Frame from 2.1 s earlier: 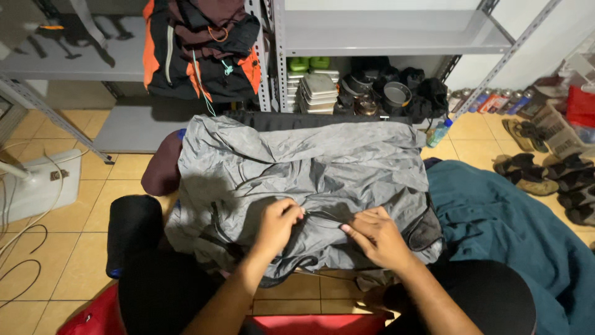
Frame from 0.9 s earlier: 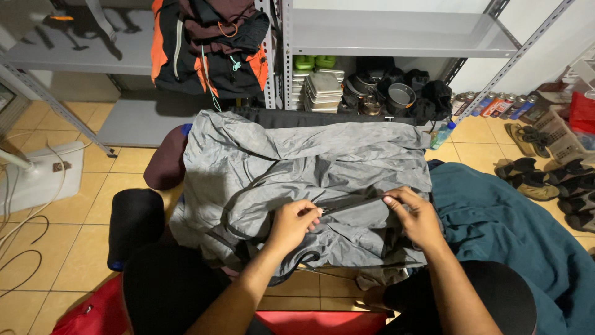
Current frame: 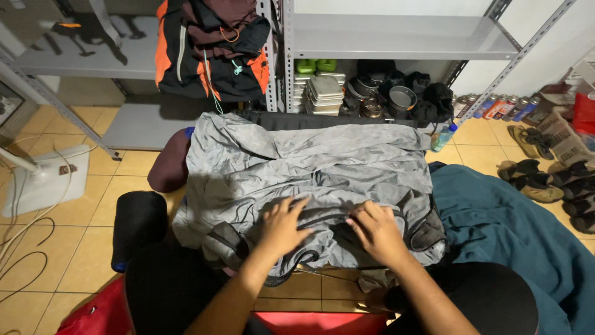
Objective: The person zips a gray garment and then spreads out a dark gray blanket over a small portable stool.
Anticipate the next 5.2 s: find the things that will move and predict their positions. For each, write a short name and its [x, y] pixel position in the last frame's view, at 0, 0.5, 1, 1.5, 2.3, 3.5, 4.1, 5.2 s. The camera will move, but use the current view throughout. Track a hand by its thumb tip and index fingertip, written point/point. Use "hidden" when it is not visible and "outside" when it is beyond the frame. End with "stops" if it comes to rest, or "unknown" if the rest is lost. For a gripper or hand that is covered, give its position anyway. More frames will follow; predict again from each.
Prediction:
left hand: [312, 237]/[307, 211] [304, 240]/[290, 239] [336, 230]/[331, 223] [334, 231]/[331, 223] [322, 226]/[322, 226] [321, 229]/[322, 227] [288, 221]/[295, 215] [339, 240]/[325, 232]
right hand: [350, 228]/[354, 224] [367, 208]/[373, 210] [344, 228]/[346, 223] [341, 231]/[341, 224] [353, 236]/[361, 240] [342, 236]/[344, 222] [346, 233]/[354, 221] [340, 240]/[346, 235]

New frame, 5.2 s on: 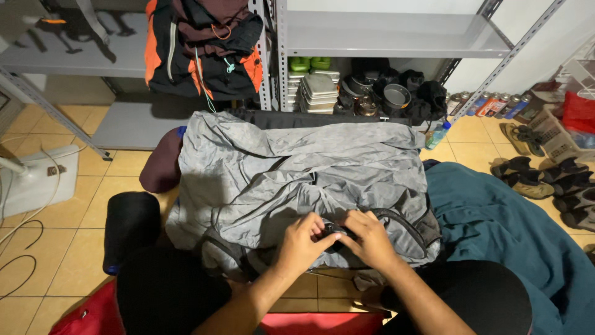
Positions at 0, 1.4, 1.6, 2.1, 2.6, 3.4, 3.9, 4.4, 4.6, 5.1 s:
left hand: [337, 241]/[323, 233] [320, 234]/[319, 239] [320, 233]/[320, 237] [314, 235]/[315, 239] [296, 228]/[297, 229] [287, 218]/[288, 215] [333, 238]/[324, 231] [329, 237]/[330, 243] [326, 234]/[326, 241] [299, 223]/[298, 230]
right hand: [338, 240]/[344, 236] [349, 230]/[351, 231] [351, 229]/[350, 227] [349, 229]/[348, 224] [380, 216]/[380, 213] [376, 225]/[374, 210] [339, 234]/[337, 225] [337, 236]/[337, 231] [342, 238]/[347, 237] [367, 223]/[367, 221]

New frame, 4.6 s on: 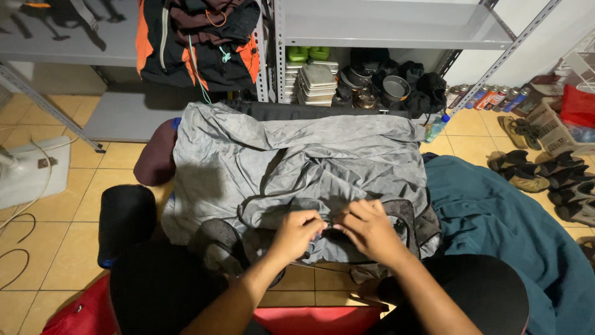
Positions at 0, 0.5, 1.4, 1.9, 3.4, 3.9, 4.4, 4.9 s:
left hand: [323, 228]/[324, 236] [296, 217]/[294, 225] [315, 225]/[313, 227] [338, 247]/[330, 254] [312, 237]/[306, 244] [298, 227]/[290, 235] [255, 196]/[256, 200] [323, 239]/[322, 222]
right hand: [339, 232]/[345, 231] [365, 218]/[365, 216] [339, 225]/[343, 214] [338, 224]/[337, 217] [324, 238]/[324, 233] [331, 239]/[330, 236] [350, 233]/[352, 212] [338, 230]/[340, 221]

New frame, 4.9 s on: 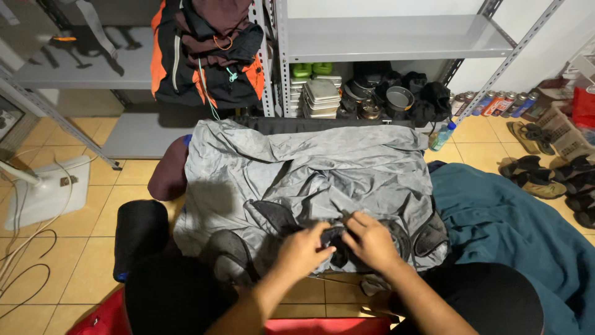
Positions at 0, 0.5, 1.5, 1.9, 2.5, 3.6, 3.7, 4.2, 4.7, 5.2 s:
left hand: [330, 249]/[329, 232] [234, 195]/[231, 188] [298, 231]/[300, 233] [263, 200]/[261, 185] [276, 231]/[292, 224] [250, 200]/[264, 198] [218, 193]/[232, 190] [184, 189]/[196, 186] [292, 223]/[298, 213] [221, 207]/[223, 187]
right hand: [345, 240]/[347, 232] [366, 234]/[372, 230] [360, 235]/[365, 223] [337, 250]/[334, 254] [415, 153]/[416, 160] [420, 198]/[419, 187] [433, 193]/[432, 183] [455, 191]/[458, 188] [376, 202]/[361, 181] [421, 186]/[427, 184]

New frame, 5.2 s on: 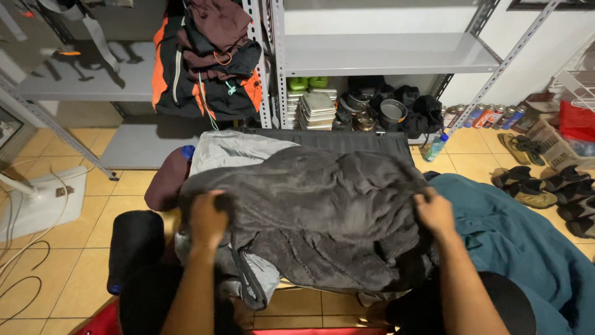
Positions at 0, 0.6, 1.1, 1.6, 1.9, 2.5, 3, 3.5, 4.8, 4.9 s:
gray sleeping bag with dark fleece lining: [307, 212] [312, 214] [304, 213] [303, 213] [311, 208] [310, 206] [310, 210] [313, 208] [329, 209] [323, 208]
left hand: [220, 215]/[223, 196] [255, 221]/[255, 195] [277, 226]/[269, 188] [322, 270]/[314, 217] [284, 257]/[298, 239] [321, 252]/[310, 238] [222, 198]/[212, 190] [285, 241]/[286, 213] [232, 209]/[232, 200] [208, 202]/[203, 189]
right hand: [416, 195]/[422, 193] [343, 238]/[339, 219] [396, 210]/[411, 193] [352, 188]/[338, 177] [418, 152]/[424, 147] [335, 259]/[324, 237] [374, 246]/[371, 240] [322, 226]/[316, 200] [389, 220]/[389, 210] [409, 210]/[409, 196]

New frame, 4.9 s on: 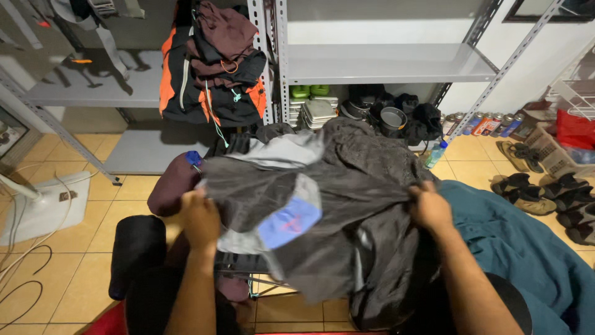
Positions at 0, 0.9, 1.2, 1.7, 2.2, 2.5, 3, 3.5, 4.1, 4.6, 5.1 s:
gray sleeping bag with dark fleece lining: [324, 212] [323, 205] [333, 205] [327, 204] [323, 207] [321, 214] [307, 214] [316, 214] [316, 215] [318, 216] [321, 205]
left hand: [212, 205]/[207, 193] [199, 213]/[195, 213] [299, 253]/[298, 223] [183, 209]/[182, 203] [269, 234]/[269, 220] [201, 217]/[201, 206] [291, 258]/[285, 228] [218, 213]/[209, 194] [248, 219]/[245, 209] [271, 247]/[242, 206] [247, 218]/[243, 202]
right hand: [408, 215]/[408, 201] [412, 215]/[422, 197] [393, 224]/[407, 201] [386, 214]/[398, 205] [373, 239]/[372, 232] [401, 200]/[403, 200] [365, 229]/[372, 214] [451, 192]/[463, 187] [405, 194]/[412, 190] [377, 227]/[417, 218] [420, 196]/[438, 190]

